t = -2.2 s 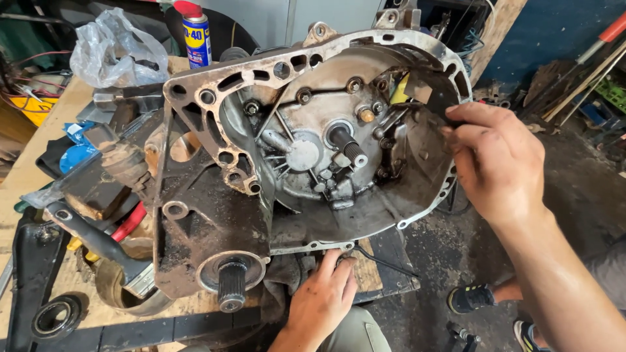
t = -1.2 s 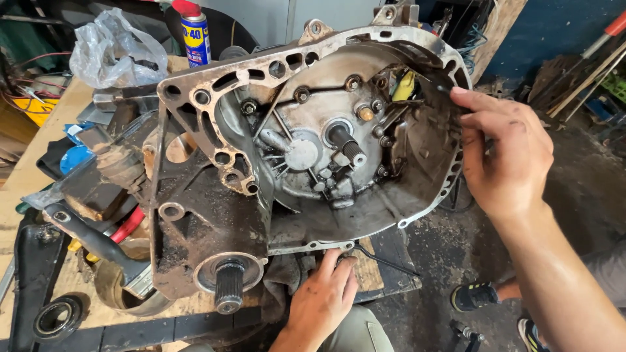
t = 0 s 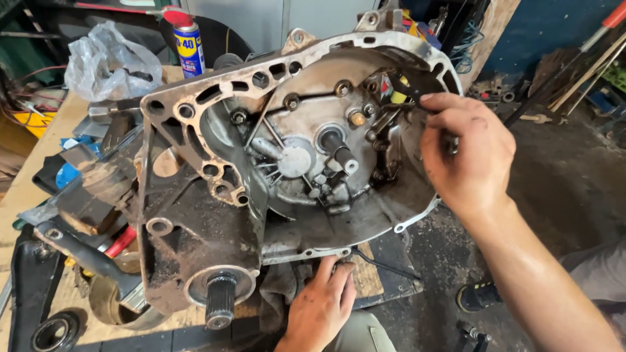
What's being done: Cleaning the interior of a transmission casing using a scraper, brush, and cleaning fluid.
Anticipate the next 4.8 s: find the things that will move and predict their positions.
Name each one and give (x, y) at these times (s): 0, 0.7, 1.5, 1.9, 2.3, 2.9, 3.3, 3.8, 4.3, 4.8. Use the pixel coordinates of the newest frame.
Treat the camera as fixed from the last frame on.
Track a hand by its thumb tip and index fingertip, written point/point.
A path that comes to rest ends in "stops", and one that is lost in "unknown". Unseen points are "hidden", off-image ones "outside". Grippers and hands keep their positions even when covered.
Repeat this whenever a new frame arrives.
left hand: (351, 282)/(354, 270) (351, 281)/(351, 271) (351, 280)/(352, 271) (352, 279)/(353, 269) (348, 278)/(332, 252) stops
right hand: (430, 121)/(434, 124) (425, 116)/(425, 119) (425, 123)/(422, 128) (423, 130)/(413, 136) (430, 127)/(425, 133) (425, 126)/(415, 138) (423, 128)/(416, 138) (435, 126)/(428, 141) (427, 128)/(421, 140) (432, 129)/(423, 138)

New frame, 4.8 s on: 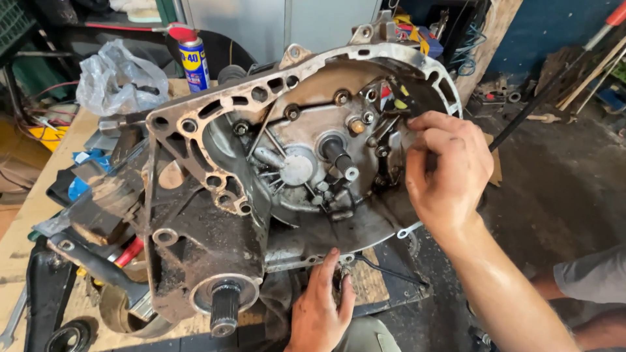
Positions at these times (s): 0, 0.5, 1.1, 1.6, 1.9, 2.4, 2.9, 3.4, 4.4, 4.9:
black-handled metal scraper: (407, 106) (403, 106) (404, 108) (400, 111) (402, 110) (408, 115) (394, 114) (388, 111) (379, 115) (380, 131)
right hand: (427, 133)/(419, 143) (424, 132)/(416, 138) (426, 132)/(416, 137) (421, 134)/(413, 139) (425, 140)/(411, 141) (428, 135)/(427, 151) (412, 134)/(404, 142) (406, 131)/(402, 138) (403, 140)/(393, 150) (402, 161)/(402, 171)

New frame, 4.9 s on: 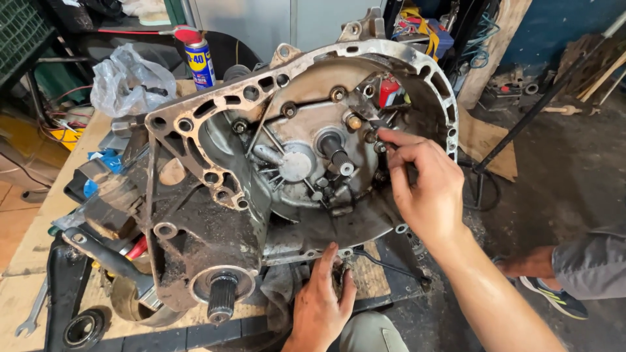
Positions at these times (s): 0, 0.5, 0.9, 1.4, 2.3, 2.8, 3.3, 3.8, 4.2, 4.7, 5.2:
black-handled metal scraper: (375, 124) (374, 129) (372, 124) (375, 133) (377, 127) (378, 120) (378, 127) (377, 125) (372, 130) (395, 130) (395, 128)
right hand: (397, 153)/(397, 163) (385, 166)/(371, 142) (386, 166)/(368, 145) (390, 170)/(372, 145) (391, 170)/(374, 141) (392, 165)/(375, 135) (387, 174)/(374, 137) (385, 175)/(372, 139) (381, 172)/(364, 139) (399, 154)/(406, 127) (400, 155)/(405, 127)

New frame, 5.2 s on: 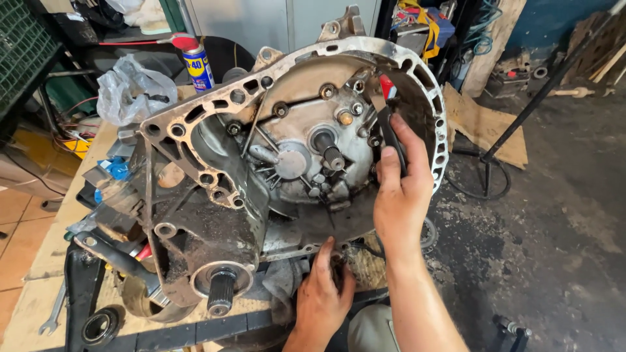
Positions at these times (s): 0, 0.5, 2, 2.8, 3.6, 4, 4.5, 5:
black-handled metal scraper: (385, 122) (384, 119) (388, 117) (391, 112) (396, 106) (379, 102) (387, 100) (378, 112)
right hand: (391, 149)/(396, 121) (391, 142)/(393, 114) (397, 142)/(393, 114) (403, 128)/(398, 102) (416, 124)/(410, 95) (393, 114)/(381, 91) (401, 115)/(388, 94) (392, 129)/(386, 108)

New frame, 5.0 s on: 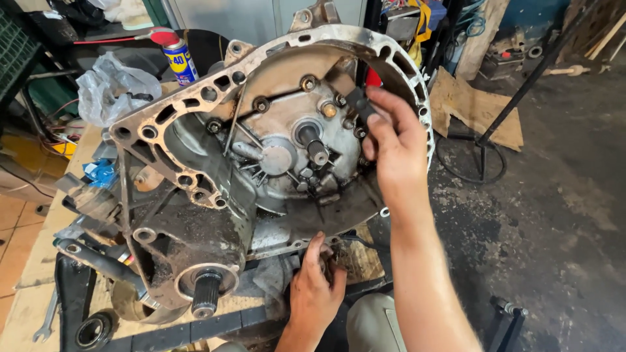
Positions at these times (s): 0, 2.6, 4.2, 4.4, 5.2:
black-handled metal scraper: (360, 103) (342, 83) (364, 103) (360, 104) (426, 258)
left hand: (336, 267)/(319, 237) (310, 51)/(287, 36) unknown
right hand: (374, 120)/(368, 98) (343, 92)/(345, 90) (375, 135)/(372, 92) (374, 141)/(368, 94) (430, 278)/(425, 248)

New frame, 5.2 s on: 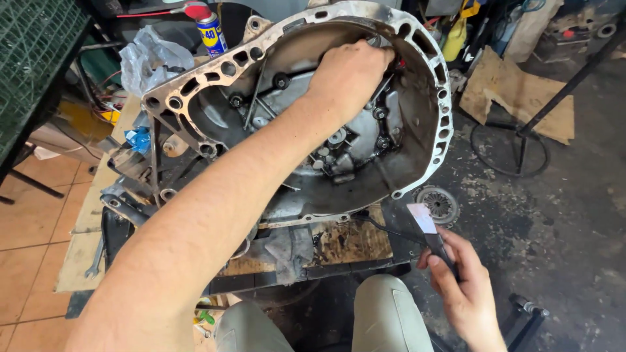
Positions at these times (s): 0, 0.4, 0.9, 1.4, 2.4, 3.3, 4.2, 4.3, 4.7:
black-handled metal scraper: (433, 240) (433, 264) (428, 273) (418, 278) (421, 283) (431, 266) (338, 268) (326, 262) (327, 254)
left hand: (360, 70)/(385, 65) (364, 70)/(381, 69) (355, 67)/(371, 71) (382, 71)/(372, 74) (377, 68)/(373, 75) (379, 149)/(378, 154) (299, 261)/(289, 253) (308, 275)/(305, 262) (300, 277)/(295, 263)
right hand: (434, 259)/(434, 230) (435, 285)/(433, 257) (432, 293)/(427, 266) (425, 296)/(418, 271) (428, 302)/(420, 274) (435, 286)/(429, 257) (334, 272)/(325, 257) (320, 266)/(308, 258) (322, 267)/(331, 258)

